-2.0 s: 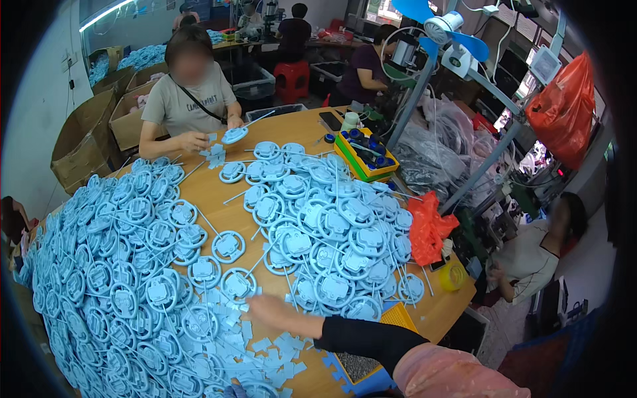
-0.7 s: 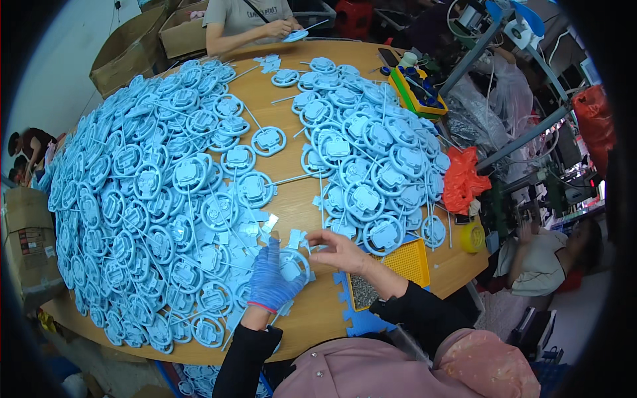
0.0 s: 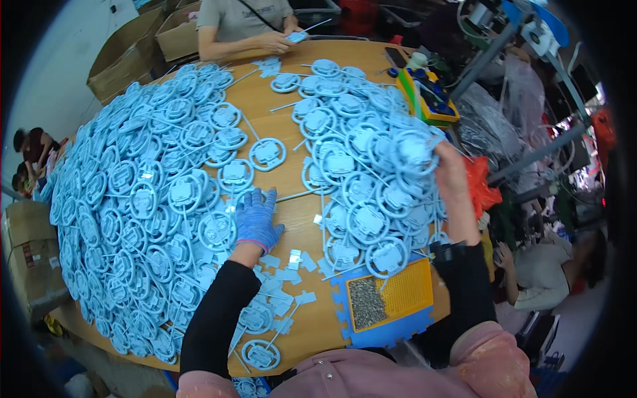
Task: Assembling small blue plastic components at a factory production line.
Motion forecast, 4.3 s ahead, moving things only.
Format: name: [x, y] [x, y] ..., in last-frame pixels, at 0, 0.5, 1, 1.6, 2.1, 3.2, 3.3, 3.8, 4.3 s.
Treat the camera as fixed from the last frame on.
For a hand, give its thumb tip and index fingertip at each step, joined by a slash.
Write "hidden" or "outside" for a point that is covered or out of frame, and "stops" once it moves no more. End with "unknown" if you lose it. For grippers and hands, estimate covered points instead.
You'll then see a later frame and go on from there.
blue toy steering wheel with rod: [413, 152] [430, 136] hidden hidden hidden hidden hidden hidden hidden
blue toy steering wheel with rod: [254, 203] [259, 208] [270, 210] [285, 212] stops
blue toy steering wheel with rod: [267, 152] [267, 152] [267, 152] [267, 152] [267, 152] [267, 152] [267, 152] [267, 152] [297, 111]
blue toy steering wheel with rod: hidden hidden hidden hidden hidden [231, 175] [240, 164] [243, 164] [247, 163]
left hand: [281, 227]/[272, 190] [281, 217]/[260, 179] [333, 191]/[319, 160] [251, 260]/[246, 241] [284, 360]/[256, 340] [267, 344]/[246, 328] [264, 344]/[243, 328] [261, 344]/[243, 328] [265, 348]/[246, 330]
right hand: [434, 149]/[427, 140] [443, 157]/[448, 144] [409, 184]/[414, 159] [311, 270]/[303, 249] [267, 282]/[263, 260] [241, 172]/[248, 156] [251, 162]/[259, 146] [279, 149]/[284, 128] [299, 131]/[301, 105]

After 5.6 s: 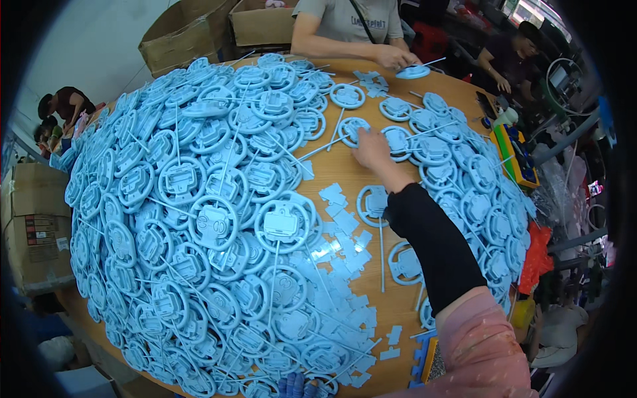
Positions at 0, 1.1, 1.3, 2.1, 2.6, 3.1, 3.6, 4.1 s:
left hand: [326, 394]/[312, 378] [328, 390]/[313, 373] [327, 389]/[312, 374] [335, 389]/[324, 377] outside outside outside outside
right hand: [354, 151]/[361, 134] [335, 271]/[343, 249] [335, 301]/[340, 280] [393, 346]/[395, 326] outside [330, 383]/[331, 384] [347, 323]/[351, 319] [320, 339]/[323, 333]

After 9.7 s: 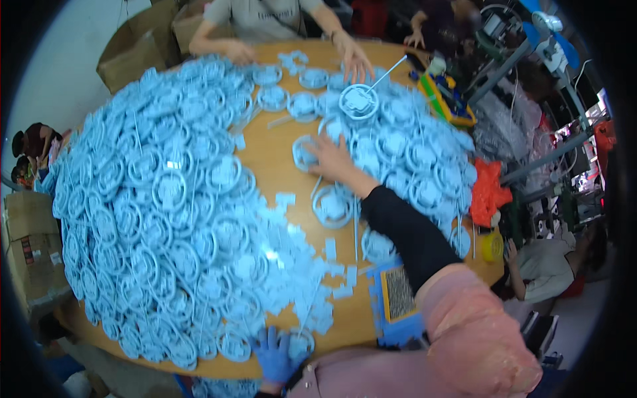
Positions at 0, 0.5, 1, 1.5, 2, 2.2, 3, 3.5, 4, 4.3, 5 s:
blue toy steering wheel with rod: [296, 344] [301, 353] [309, 367] [263, 352] [232, 338] [234, 334] [293, 307] [312, 284] [347, 245] [350, 187] hidden
blue toy steering wheel with rod: hidden hidden hidden hidden [259, 272] [259, 272] [259, 272] [259, 272] [259, 272] [263, 273] [356, 168]
small blue plastic cover plate: hidden hidden hidden hidden [333, 290] [340, 296] [294, 302] [311, 280] [347, 244] [350, 187] hidden
left hand: [304, 350]/[283, 332] [309, 349]/[282, 322] [293, 392]/[287, 343] [285, 319]/[292, 301] [261, 343]/[243, 333] [259, 337]/[234, 318] [272, 301]/[284, 283] [319, 293]/[309, 270] [349, 271]/[330, 249] [277, 283]/[245, 260] [282, 277]/[249, 250]
right hand: [310, 173]/[304, 150] [333, 281]/[335, 267] [308, 278]/[304, 267] [303, 282]/[303, 268] [336, 292]/[335, 282] [341, 298]/[337, 294] [317, 304]/[305, 299] [327, 286]/[320, 264] [362, 245]/[362, 231] [359, 226]/[356, 213] [387, 178]/[383, 176]

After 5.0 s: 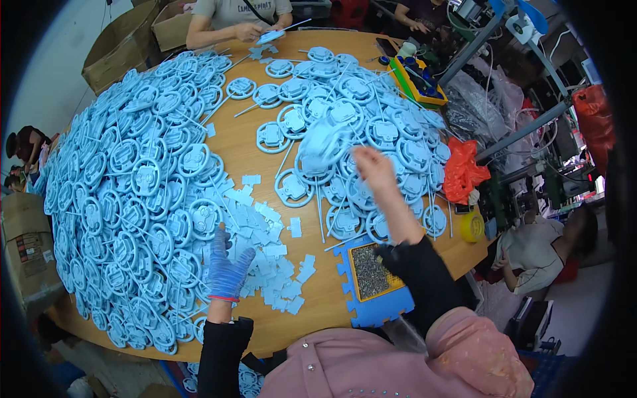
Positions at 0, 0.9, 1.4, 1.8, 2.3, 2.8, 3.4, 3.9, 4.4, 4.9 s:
blue toy steering wheel with rod: [204, 220] [211, 215] [206, 250] [223, 267] [231, 267] [247, 252] [283, 239] [320, 169] hidden hidden
small blue plastic cover plate: hidden [267, 236] [271, 227] [245, 245] [241, 262] [249, 249] [283, 238] [320, 169] hidden hidden
left hand: [253, 253]/[222, 226] [218, 231]/[210, 205] [198, 250]/[197, 235] [208, 264]/[212, 252] [235, 267]/[221, 249] [262, 263]/[232, 238] [295, 251]/[270, 225] [279, 200]/[250, 160] unknown
right hand: [354, 155]/[351, 153] [275, 236]/[273, 228] [268, 236]/[267, 236] [257, 242]/[254, 237] [249, 265]/[242, 246] [260, 255]/[264, 243] [293, 238]/[293, 230] [315, 203]/[320, 178] [344, 181]/[324, 146] [267, 160]/[262, 147]

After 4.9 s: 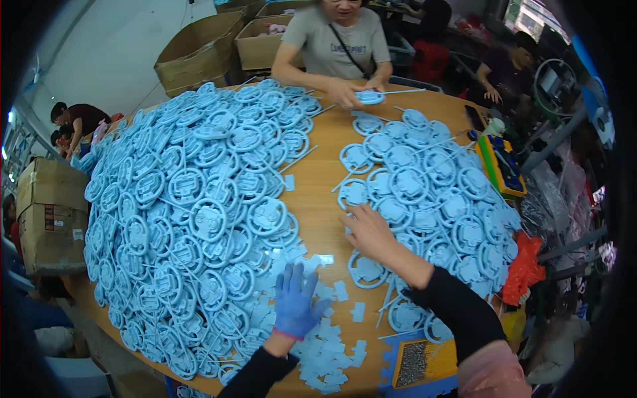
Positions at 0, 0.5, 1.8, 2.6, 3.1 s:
blue toy steering wheel with rod: [267, 216] [272, 217] [380, 243] [347, 275] [480, 215]
small blue plastic cover plate: hidden hidden [392, 252] [358, 271] [483, 213]
left hand: [325, 300]/[313, 273] [283, 258]/[276, 228] [371, 245]/[373, 233] [361, 276]/[354, 262] [347, 260]/[331, 227]
right hand: [345, 237]/[343, 222] [310, 213]/[312, 212] [398, 245]/[397, 240] [359, 285]/[358, 269] [475, 240]/[472, 234]

